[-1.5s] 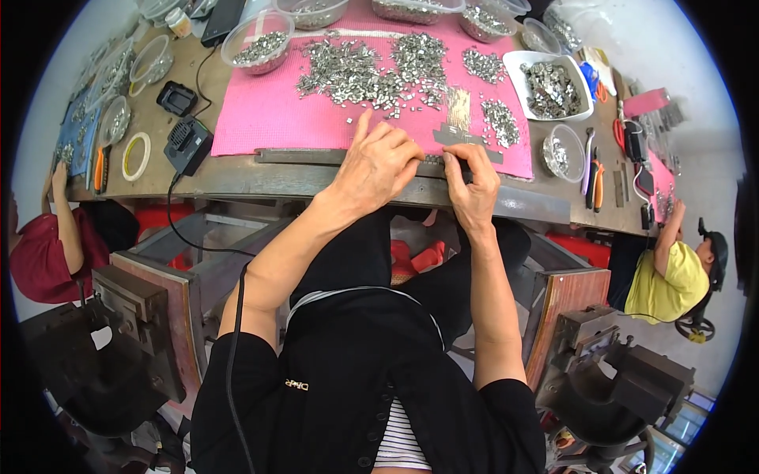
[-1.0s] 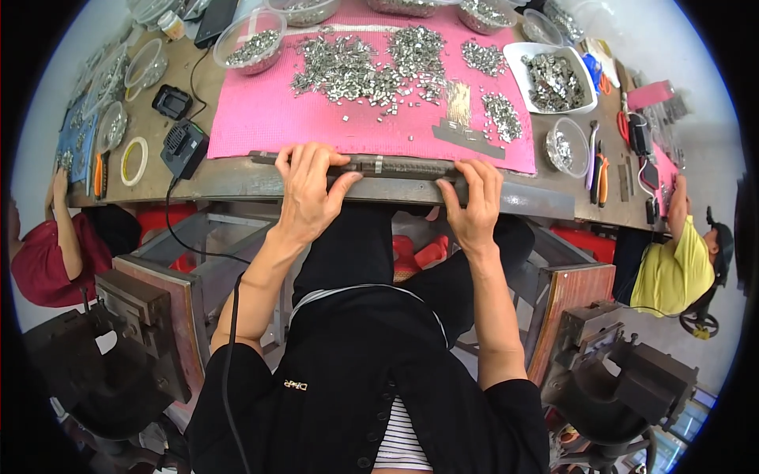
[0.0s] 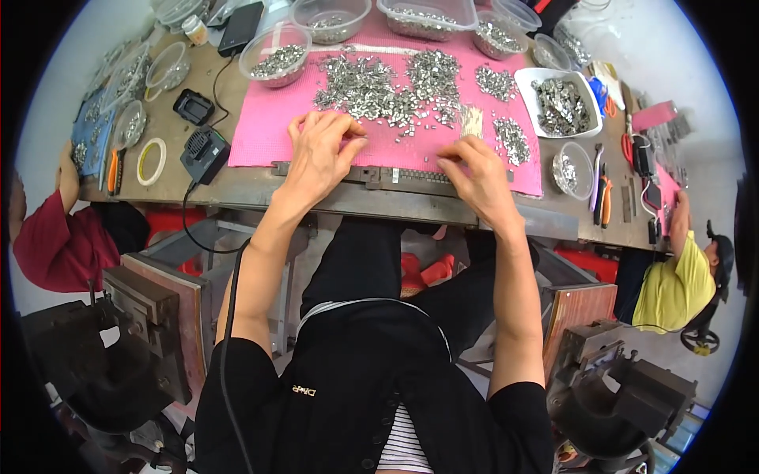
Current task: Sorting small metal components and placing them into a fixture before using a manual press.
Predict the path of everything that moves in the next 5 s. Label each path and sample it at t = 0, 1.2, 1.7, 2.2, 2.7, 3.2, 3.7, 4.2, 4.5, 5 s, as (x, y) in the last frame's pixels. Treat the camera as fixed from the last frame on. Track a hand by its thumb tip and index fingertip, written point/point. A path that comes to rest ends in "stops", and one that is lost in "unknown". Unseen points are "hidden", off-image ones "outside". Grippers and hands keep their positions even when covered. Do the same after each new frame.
long slotted metal fixture with sliding bar: (391, 179) (391, 179) (391, 179) (391, 179) (391, 179) (396, 181) (406, 181) stops
left hand: (364, 146)/(358, 137) (362, 141)/(358, 132) (365, 138)/(363, 132) (394, 136)/(391, 130) (397, 157)/(396, 149) (398, 178)/(397, 167) (403, 169)/(401, 157) (399, 179)/(402, 169) stops
right hand: (441, 164)/(443, 151) (437, 144)/(436, 135) (432, 134)/(437, 131) (432, 135)/(436, 131) (428, 153)/(433, 148) (415, 178)/(418, 171) (438, 160)/(438, 154) (425, 154)/(432, 150) stops

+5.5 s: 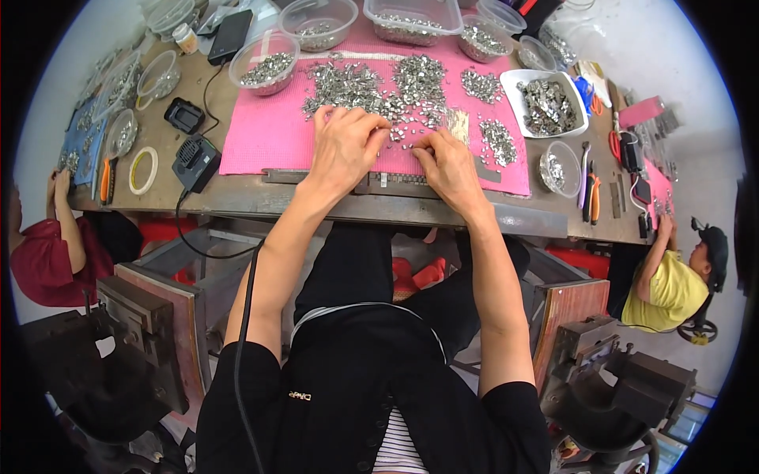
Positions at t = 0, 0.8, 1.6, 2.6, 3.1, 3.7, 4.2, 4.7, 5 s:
long slotted metal fixture with sliding bar: (384, 184) (384, 184) (384, 184) (402, 185) (399, 183) (383, 183) stops
left hand: (384, 132)/(384, 125) (365, 143)/(364, 136) (383, 146)/(381, 141) (401, 182)/(401, 171) (392, 168)/(392, 161) (388, 136)/(385, 129) (388, 138)/(396, 129) (366, 138)/(369, 133) (382, 141)/(386, 133)
right hand: (417, 151)/(421, 146) (424, 146)/(427, 142) (411, 154)/(413, 149) (421, 182)/(422, 173) (426, 189)/(419, 173) (407, 134)/(401, 125) (418, 144)/(413, 135) (420, 156)/(414, 145) (430, 156)/(425, 148)

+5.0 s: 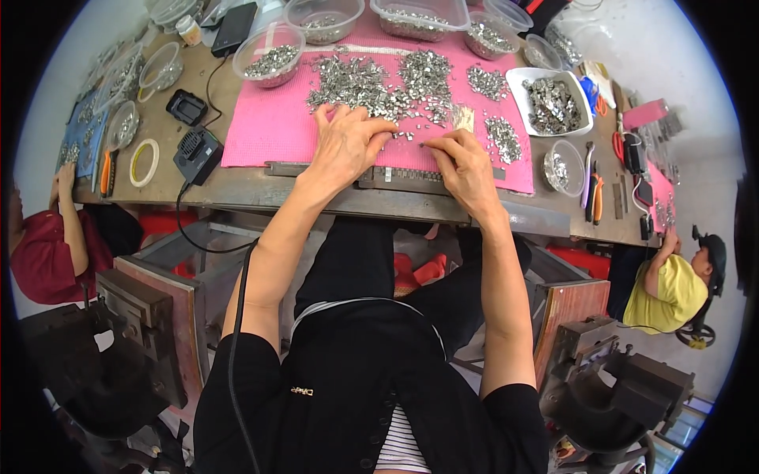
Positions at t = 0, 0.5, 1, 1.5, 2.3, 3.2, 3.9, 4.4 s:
left hand: (387, 135)/(391, 128) (390, 135)/(389, 129) (389, 131)/(386, 126) (407, 116)/(403, 112) (405, 125)/(402, 119) (408, 124)/(404, 120) (420, 122)/(419, 117) (420, 126)/(420, 120)
right hand: (434, 151)/(429, 143) (419, 146)/(425, 142) (411, 141)/(418, 138) (424, 143)/(430, 140) (428, 147)/(431, 136) (425, 145)/(427, 138) (434, 133)/(440, 129) (437, 134)/(443, 129)

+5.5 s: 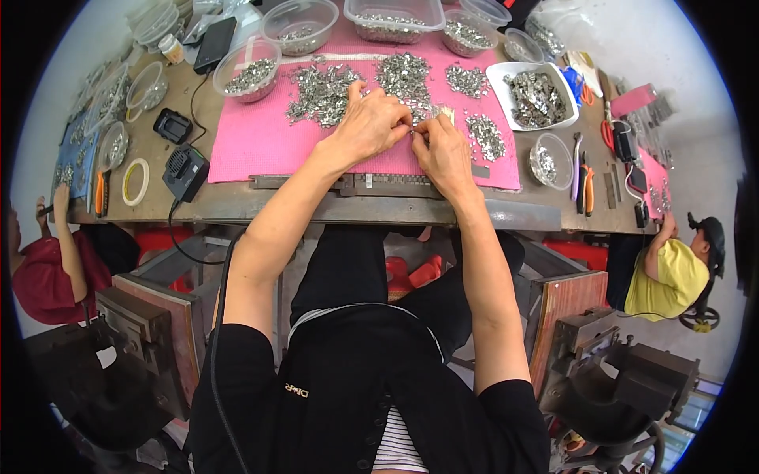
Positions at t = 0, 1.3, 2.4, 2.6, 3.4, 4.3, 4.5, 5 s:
long slotted metal fixture with sliding bar: (371, 184) (401, 186) (370, 183) (367, 183) (422, 195) (417, 194) (412, 191) (403, 188)
left hand: (403, 128)/(404, 121) (406, 183)/(405, 172) (314, 187)/(305, 165) (277, 190)/(266, 170) (409, 200)/(413, 173) (412, 199)/(415, 179) (411, 201)/(416, 179) (421, 79)/(421, 69)
right hand: (415, 135)/(422, 129) (426, 182)/(428, 172) (422, 179)/(428, 168) (432, 177)/(439, 164) (456, 192)/(455, 185) (460, 94)/(466, 89) (457, 92)/(462, 91) (453, 123)/(456, 124)

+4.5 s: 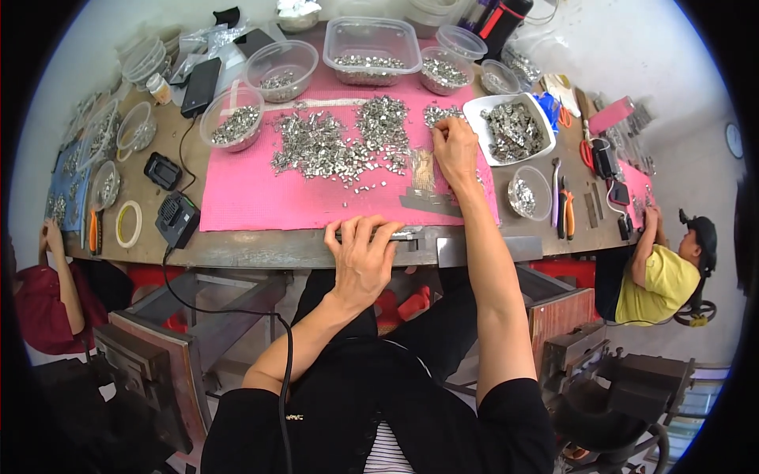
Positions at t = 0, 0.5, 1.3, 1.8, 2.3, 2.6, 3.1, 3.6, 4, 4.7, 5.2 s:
left hand: (394, 243)/(397, 223) (399, 120)/(399, 110) (388, 204)/(388, 201) (374, 221)/(384, 220) (379, 209)/(380, 206) (378, 209)/(377, 202) (376, 202)/(378, 197) (369, 196)/(367, 192) (373, 193)/(372, 187) (376, 193)/(373, 187) (375, 198)/(374, 194)
right hand: (435, 130)/(439, 129) (432, 163)/(435, 163) (415, 207)/(420, 204) (414, 209)/(417, 204) (414, 208)/(419, 204) (423, 208)/(426, 205) (413, 232)/(417, 227) (414, 232)/(417, 229) (398, 207)/(396, 200) (409, 206)/(408, 200) (409, 206)/(406, 200)

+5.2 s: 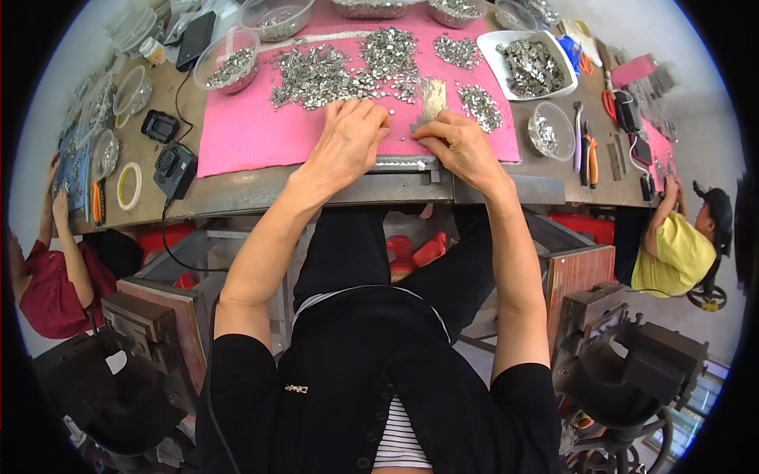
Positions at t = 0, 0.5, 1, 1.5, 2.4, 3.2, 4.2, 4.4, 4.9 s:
left hand: (384, 130)/(383, 125) (393, 145)/(395, 137) (407, 159)/(404, 150) (375, 127)/(372, 125) (364, 133)/(364, 128) (381, 135)/(380, 129) (404, 162)/(403, 154) (406, 166)/(407, 158) (402, 138)/(398, 128)
right hand: (423, 139)/(419, 133) (432, 149)/(434, 144) (422, 164)/(426, 157) (420, 161)/(423, 157) (450, 132)/(449, 123) (425, 160)/(429, 156) (430, 160)/(433, 153) (434, 156)/(436, 153) (447, 147)/(450, 144)

